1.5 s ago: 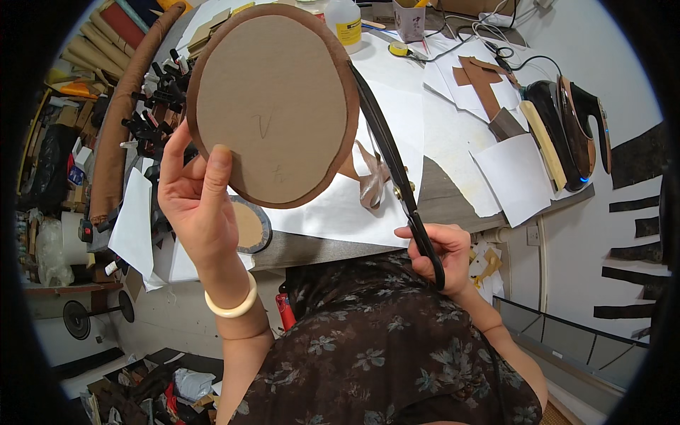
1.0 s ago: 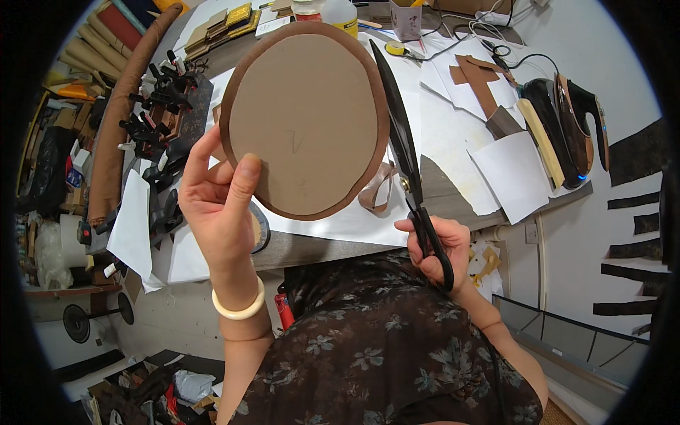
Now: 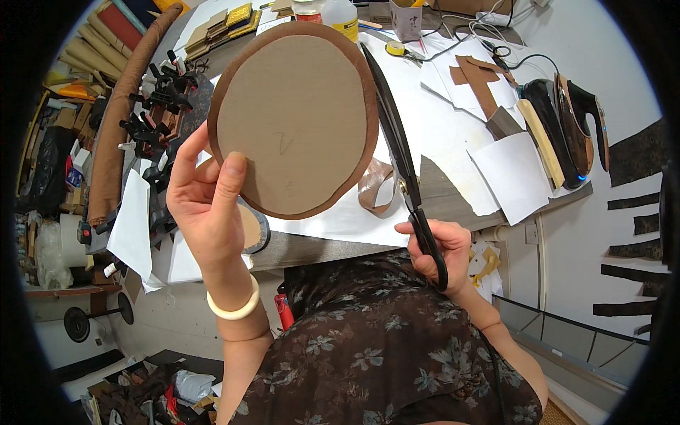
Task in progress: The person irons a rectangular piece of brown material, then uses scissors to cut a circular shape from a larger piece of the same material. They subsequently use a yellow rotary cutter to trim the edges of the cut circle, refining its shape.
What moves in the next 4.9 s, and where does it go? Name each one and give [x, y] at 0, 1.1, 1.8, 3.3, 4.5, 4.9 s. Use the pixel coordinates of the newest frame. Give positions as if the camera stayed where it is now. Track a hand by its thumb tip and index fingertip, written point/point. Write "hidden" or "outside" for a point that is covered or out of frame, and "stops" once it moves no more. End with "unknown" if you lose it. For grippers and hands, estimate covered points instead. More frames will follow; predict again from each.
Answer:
oval card covered in brown fabric: [293, 120] [239, 149] [274, 152] [241, 125] [242, 4] [231, 12]
large black scissors: [409, 183] [437, 120] [428, 124] stops
brown fabric offcut strip: [377, 186] [377, 186] [465, 262] hidden hidden hidden
mini iron with yellow handle: hidden hidden hidden outside [409, 36] [412, 37]
left hand: [237, 162]/[213, 121] [214, 175]/[214, 165] [264, 188]/[258, 164] [251, 149]/[249, 131] [267, 21]/[258, 3] [266, 29]/[252, 7]
right hand: [410, 264]/[400, 224] [449, 156]/[459, 143] [505, 279]/[502, 245] outside [421, 45]/[398, 34] [421, 47]/[402, 34]

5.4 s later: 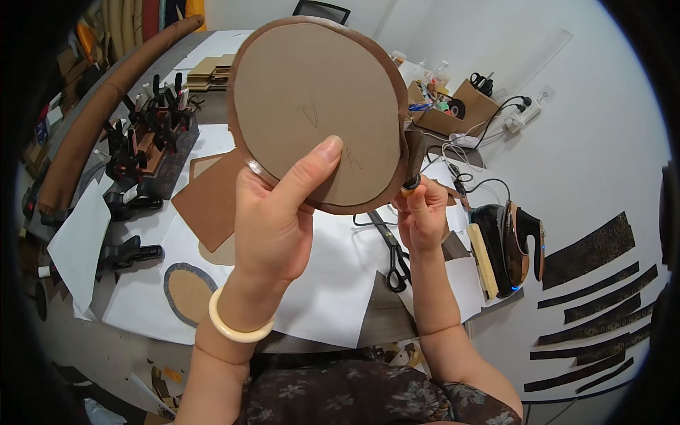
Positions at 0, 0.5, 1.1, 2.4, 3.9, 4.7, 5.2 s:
oval card covered in brown fabric: [318, 115] [296, 110] [304, 117] [327, 127] [296, 115] [299, 115] [277, 119]
mini iron with yellow handle: [411, 180] [422, 181] [429, 183] [435, 178] [408, 174] [416, 170] [414, 175]
left hand: [333, 147]/[324, 116] [337, 160]/[321, 120] [333, 155]/[318, 114] [347, 168]/[331, 119] [318, 153]/[296, 105] [299, 148]/[295, 110] [327, 160]/[309, 126]
right hand: [421, 192]/[397, 171] [432, 193]/[409, 171] [441, 193]/[416, 170] [436, 196]/[402, 174] [420, 192]/[388, 180] [427, 189]/[396, 177] [420, 197]/[391, 182]

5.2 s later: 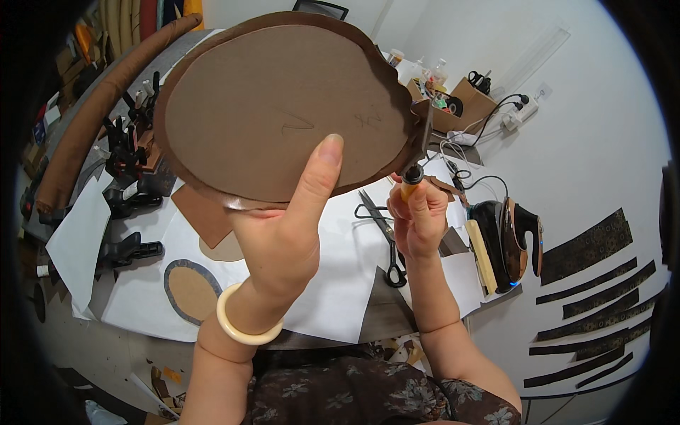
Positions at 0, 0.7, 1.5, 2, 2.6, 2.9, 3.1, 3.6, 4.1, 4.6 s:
oval card covered in brown fabric: [285, 109] [270, 105] [277, 105] [270, 119] [276, 109] [322, 112] [367, 153] [348, 210] [341, 213] [330, 221]
mini iron with yellow handle: [414, 169] [423, 166] [402, 168] [418, 168] [428, 163] [450, 146] [464, 151] [394, 152] [407, 171] [409, 178]
left hand: [333, 150]/[315, 117] [319, 150]/[297, 110] [312, 144]/[279, 105] [323, 161]/[284, 113] [321, 149]/[294, 109] [328, 158]/[328, 130] [372, 184]/[359, 149] [352, 214]/[351, 179] [337, 202]/[343, 161] [337, 208]/[338, 175]
right hand: [421, 190]/[392, 176] [442, 185]/[412, 176] [423, 184]/[387, 183] [437, 188]/[404, 179] [451, 181]/[421, 171] [455, 178]/[430, 167] [420, 178]/[441, 163] [402, 180]/[401, 166] [431, 174]/[401, 179] [429, 180]/[407, 188]

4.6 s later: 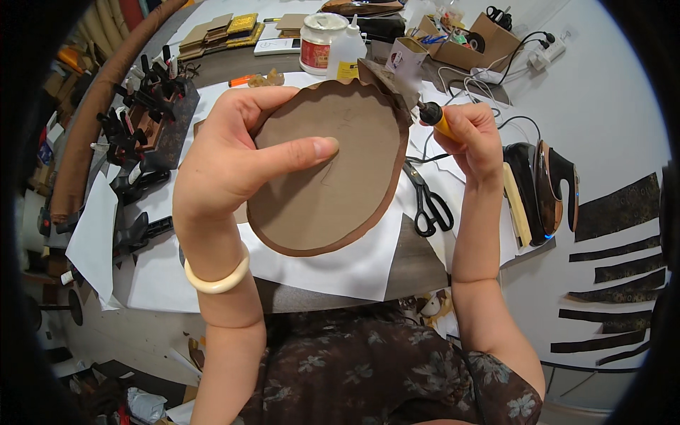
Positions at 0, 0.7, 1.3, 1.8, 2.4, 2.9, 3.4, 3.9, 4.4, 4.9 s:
oval card covered in brown fabric: [329, 167] [336, 161] [357, 127] [364, 86] [402, 70] [335, 56] [347, 59] [352, 60] [356, 65] [358, 65]
mini iron with yellow handle: [428, 112] [441, 68] [484, 97] [530, 130] [529, 110] [464, 190] [471, 185] [465, 194] [452, 193] [455, 192]
left hand: [335, 149]/[336, 111] [346, 145]/[340, 115] [333, 130]/[342, 101] [378, 118]/[402, 99] [401, 125]/[383, 73] [349, 97]/[329, 64] [352, 104]/[335, 62] [353, 107]/[339, 65] [358, 115]/[349, 73] [359, 116]/[349, 70]
right hand: [452, 112]/[427, 123] [418, 120]/[423, 99] [510, 109]/[481, 108] [508, 168]/[496, 162] [458, 122]/[484, 126] [468, 210]/[479, 198] [477, 212]/[473, 198] [475, 215]/[473, 203] [459, 217]/[459, 208] [462, 218]/[461, 205]

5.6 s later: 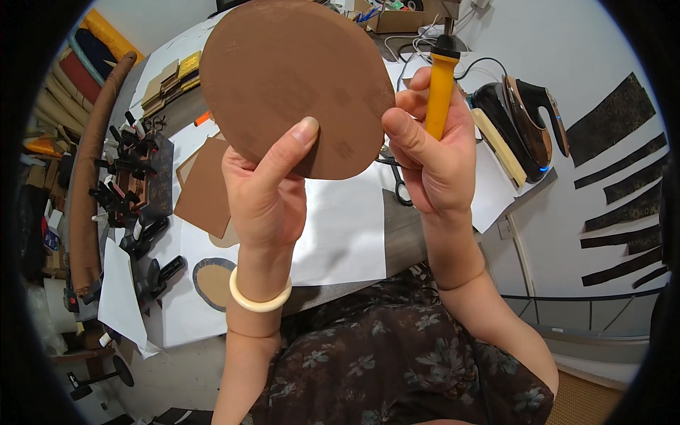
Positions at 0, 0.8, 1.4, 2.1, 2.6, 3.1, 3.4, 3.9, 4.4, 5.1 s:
oval card covered in brown fabric: [297, 89] [296, 91] [288, 93] [279, 91] [260, 89] [251, 94] [248, 95] [251, 104] [254, 107] [266, 72]
mini iron with yellow handle: [445, 51] [469, 104] [430, 167] [423, 173] [414, 171] [407, 172] [407, 173] [404, 189] [398, 184] [446, 144]
left hand: [296, 133]/[292, 93] [298, 123]/[294, 96] [285, 128]/[281, 98] [276, 127]/[272, 97] [277, 134]/[258, 96] [279, 135]/[248, 95] [275, 133]/[252, 97] [265, 122]/[249, 96] [267, 119]/[257, 96] [282, 116]/[280, 83]
right hand: [396, 124]/[415, 82] [474, 134]/[446, 117] [434, 182]/[444, 165] [434, 189]/[438, 173] [433, 185]/[427, 176] [424, 186]/[417, 186] [423, 186]/[417, 184] [405, 207]/[423, 194] [398, 198]/[414, 185] [458, 173]/[425, 149]

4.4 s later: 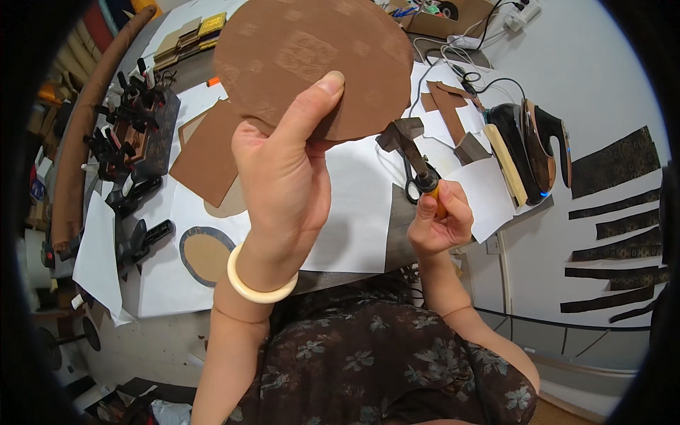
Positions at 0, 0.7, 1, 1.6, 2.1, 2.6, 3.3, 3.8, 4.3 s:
oval card covered in brown fabric: [312, 64] [330, 33] [382, 155] [405, 147] [394, 165] [382, 169] [387, 162] [386, 172] [392, 175]
mini iron with yellow handle: [424, 180] [477, 150] [482, 136] [495, 109] [453, 159] [462, 159] [456, 168] [467, 162] [465, 164]
left hand: [326, 80]/[315, 54] [338, 82]/[339, 49] [375, 127]/[381, 116] [398, 131]/[389, 81] [389, 136]/[384, 99] [383, 144]/[375, 111] [387, 138]/[375, 101] [388, 150]/[380, 112] [396, 143]/[388, 108]
right hand: [420, 193]/[439, 183] [484, 180]/[454, 151] [486, 163]/[459, 148] [469, 142]/[465, 125] [472, 166]/[449, 168] [478, 170]/[463, 160] [470, 181]/[452, 174] [480, 179]/[465, 168] [477, 182]/[475, 181]

